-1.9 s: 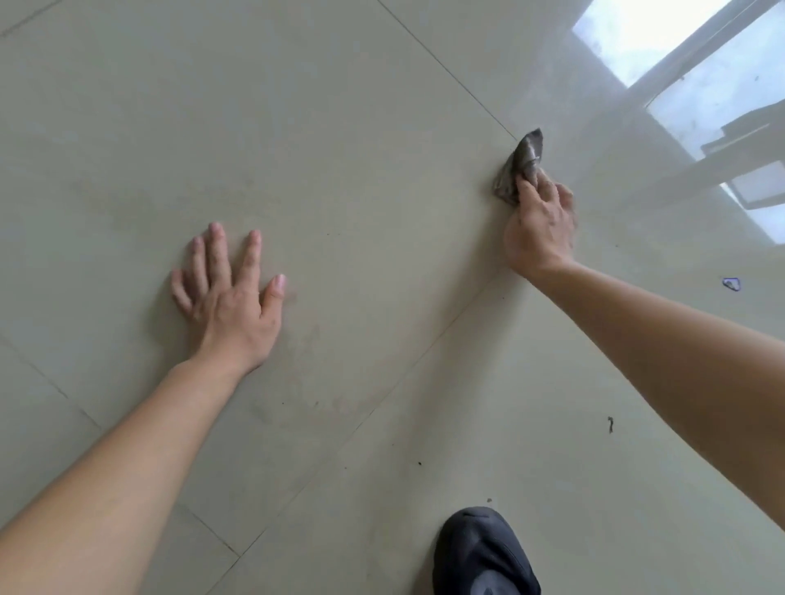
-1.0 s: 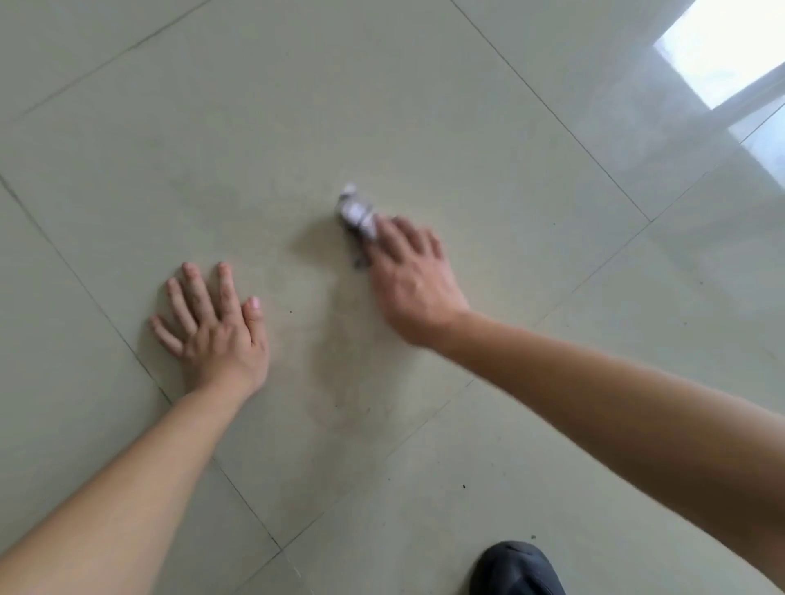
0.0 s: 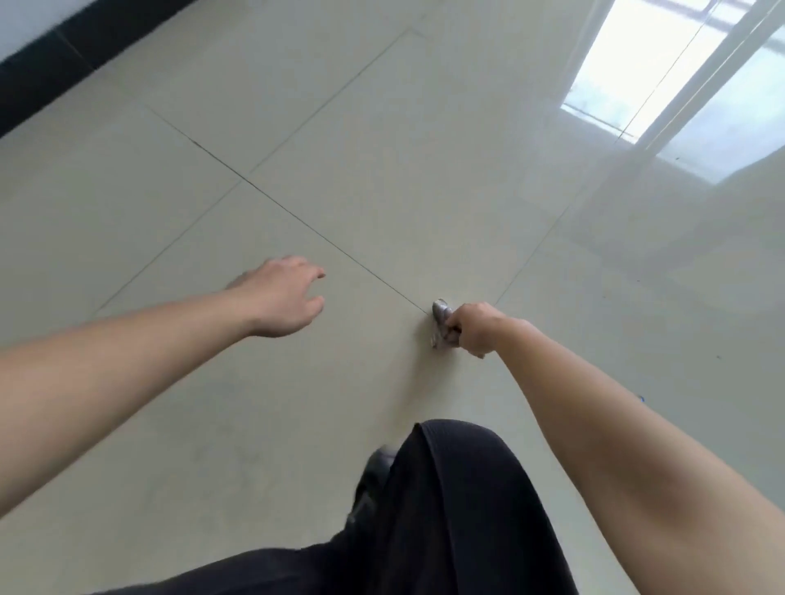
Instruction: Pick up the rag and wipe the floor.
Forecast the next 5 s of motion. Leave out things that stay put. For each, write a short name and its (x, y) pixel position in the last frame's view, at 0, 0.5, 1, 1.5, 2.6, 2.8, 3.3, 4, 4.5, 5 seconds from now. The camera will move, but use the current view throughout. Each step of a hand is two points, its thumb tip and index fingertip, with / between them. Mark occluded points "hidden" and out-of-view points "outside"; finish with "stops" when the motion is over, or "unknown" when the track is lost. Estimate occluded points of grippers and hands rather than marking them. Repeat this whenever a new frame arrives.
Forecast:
dirty gray rag: (443, 324) (413, 318) (419, 281) (482, 188) (364, 262) (409, 179) (341, 226) (307, 198) (254, 186) (316, 120)
left hand: (322, 292)/(320, 264) (370, 256)/(333, 239) (377, 263)/(333, 248) (378, 263)/(333, 246) (296, 254)/(282, 242) (293, 234)/(268, 222) (293, 237)/(270, 224) (293, 234)/(271, 226) (296, 236)/(275, 231) (293, 232)/(270, 227)
right hand: (473, 336)/(444, 339) (457, 336)/(430, 332) (455, 294)/(432, 286) (513, 211)/(492, 197) (404, 262)/(379, 264) (435, 198)/(416, 185) (378, 227)/(355, 227) (340, 201)/(320, 202) (285, 196)/(264, 192) (334, 141)/(324, 133)

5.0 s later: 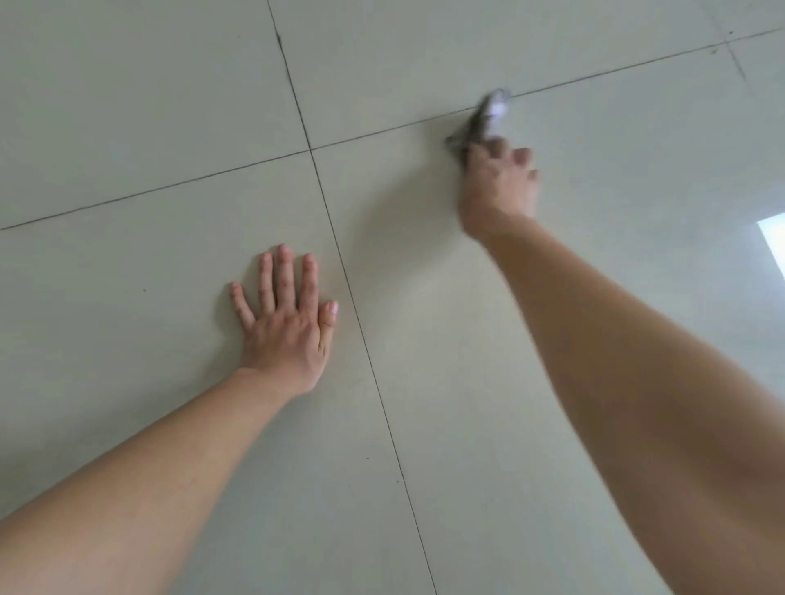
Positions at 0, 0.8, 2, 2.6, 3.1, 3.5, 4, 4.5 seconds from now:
dirty gray rag: (480, 126) (558, 350) outside outside (725, 322) outside outside (545, 177)
left hand: (326, 301)/(302, 258) (357, 301)/(325, 258) (566, 380)/(560, 342) (594, 360)/(567, 293) (601, 367)/(569, 294) (599, 368)/(577, 292) (584, 329)/(559, 278) (511, 260)/(476, 216)
right hand: (483, 180)/(477, 152) (576, 435)/(557, 373) (782, 569)/(766, 505) outside (734, 381)/(716, 343) (760, 289)/(757, 264) outside (565, 228)/(541, 194)

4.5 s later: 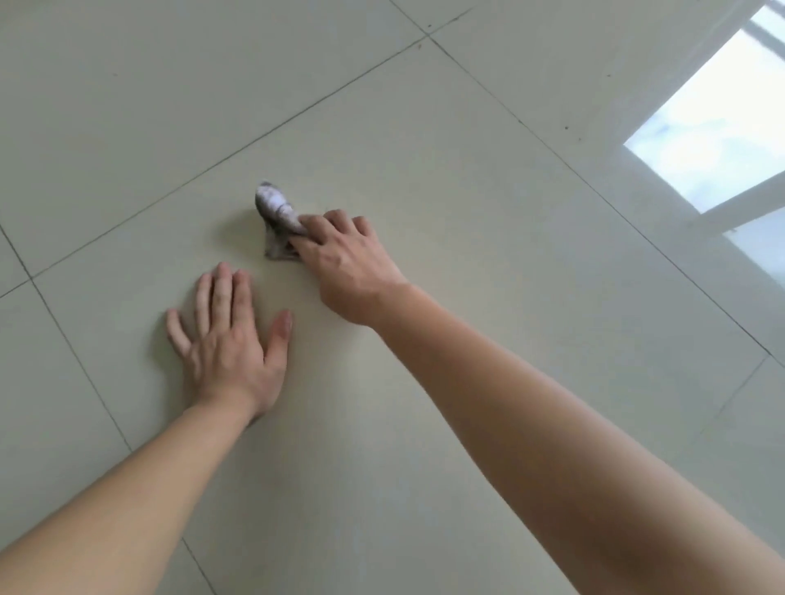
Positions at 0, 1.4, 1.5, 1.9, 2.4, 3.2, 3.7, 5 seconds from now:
dirty gray rag: (278, 221) (271, 106) (240, 132) (436, 33) (582, 132) (681, 389) (374, 475) hidden
left hand: (280, 313)/(239, 280) (281, 316)/(239, 283) (280, 317)/(238, 283) (280, 317)/(236, 282) (282, 315)/(242, 279) (273, 350)/(238, 305) (252, 511)/(230, 438) unknown
right hand: (322, 261)/(291, 235) (306, 150)/(282, 132) (292, 159)/(263, 150) (445, 88)/(440, 61) (586, 187)/(584, 152) (667, 457)/(670, 402) (421, 557)/(391, 503) unknown

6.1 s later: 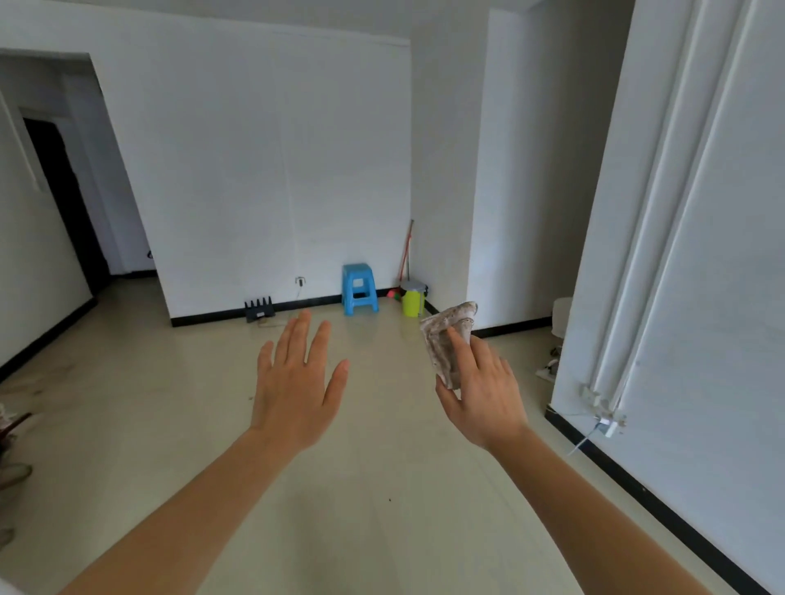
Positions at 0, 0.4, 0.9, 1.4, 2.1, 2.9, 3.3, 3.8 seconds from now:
dirty gray rag: (448, 340) (377, 268) (340, 238) (354, 231) (349, 216) (355, 215) (355, 232) (362, 252)
left hand: (339, 359)/(321, 326) (313, 283)/(300, 267) (285, 249)/(279, 240) (322, 232)/(318, 227) (325, 214)/(323, 212) (339, 213)/(338, 213) (341, 231)/(341, 231) (348, 260)/(349, 260)
right hand: (439, 380)/(453, 330) (370, 294)/(379, 262) (338, 253)/(343, 236) (353, 238)/(356, 236) (350, 220)/(350, 218) (355, 216)/(356, 218) (356, 229)/(356, 232) (361, 252)/(362, 253)

